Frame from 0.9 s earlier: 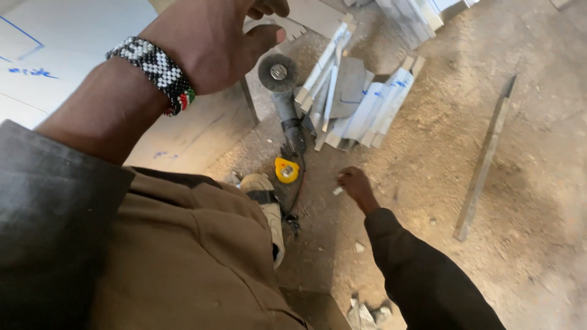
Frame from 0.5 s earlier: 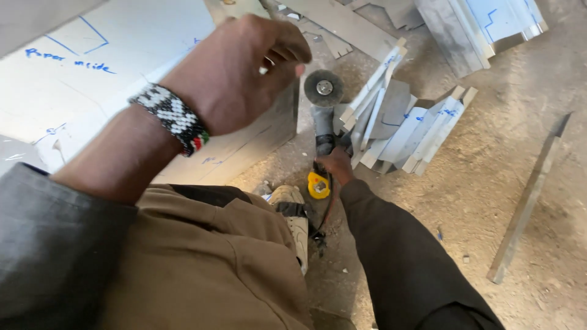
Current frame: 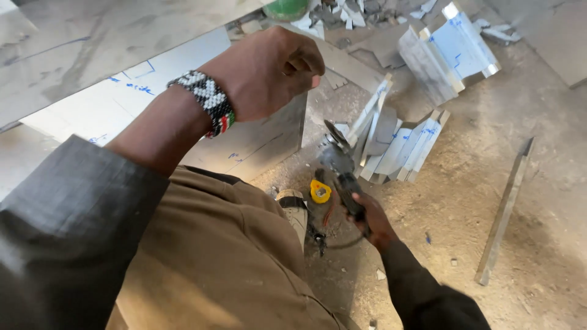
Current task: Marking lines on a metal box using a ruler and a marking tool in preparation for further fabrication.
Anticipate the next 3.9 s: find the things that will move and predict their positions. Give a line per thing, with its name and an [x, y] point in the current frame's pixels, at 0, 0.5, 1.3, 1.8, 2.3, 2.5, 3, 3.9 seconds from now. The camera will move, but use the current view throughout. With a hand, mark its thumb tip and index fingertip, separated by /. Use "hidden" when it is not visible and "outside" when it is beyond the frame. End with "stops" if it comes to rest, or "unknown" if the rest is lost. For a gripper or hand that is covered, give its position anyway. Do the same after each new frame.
grey angle grinder: [343, 172] [563, 33] [187, 172] [277, 164] [183, 194] [197, 164] [159, 74] hidden
large sheet metal box: [124, 82] [124, 82] [124, 82] [138, 108] [167, 134] [154, 130] [104, 117] [104, 117]
left hand: [318, 78]/[322, 77] [504, 192]/[392, 105] [8, 129]/[15, 128] outside [46, 248]/[25, 271] outside [266, 229]/[148, 116] [11, 178]/outside
right hand: [352, 198]/[345, 193] [461, 195]/[488, 113] [250, 119]/[232, 131] [273, 151]/[255, 111] [262, 154]/[261, 152] [249, 136]/[247, 125] [118, 43]/[142, 42] outside/[10, 18]

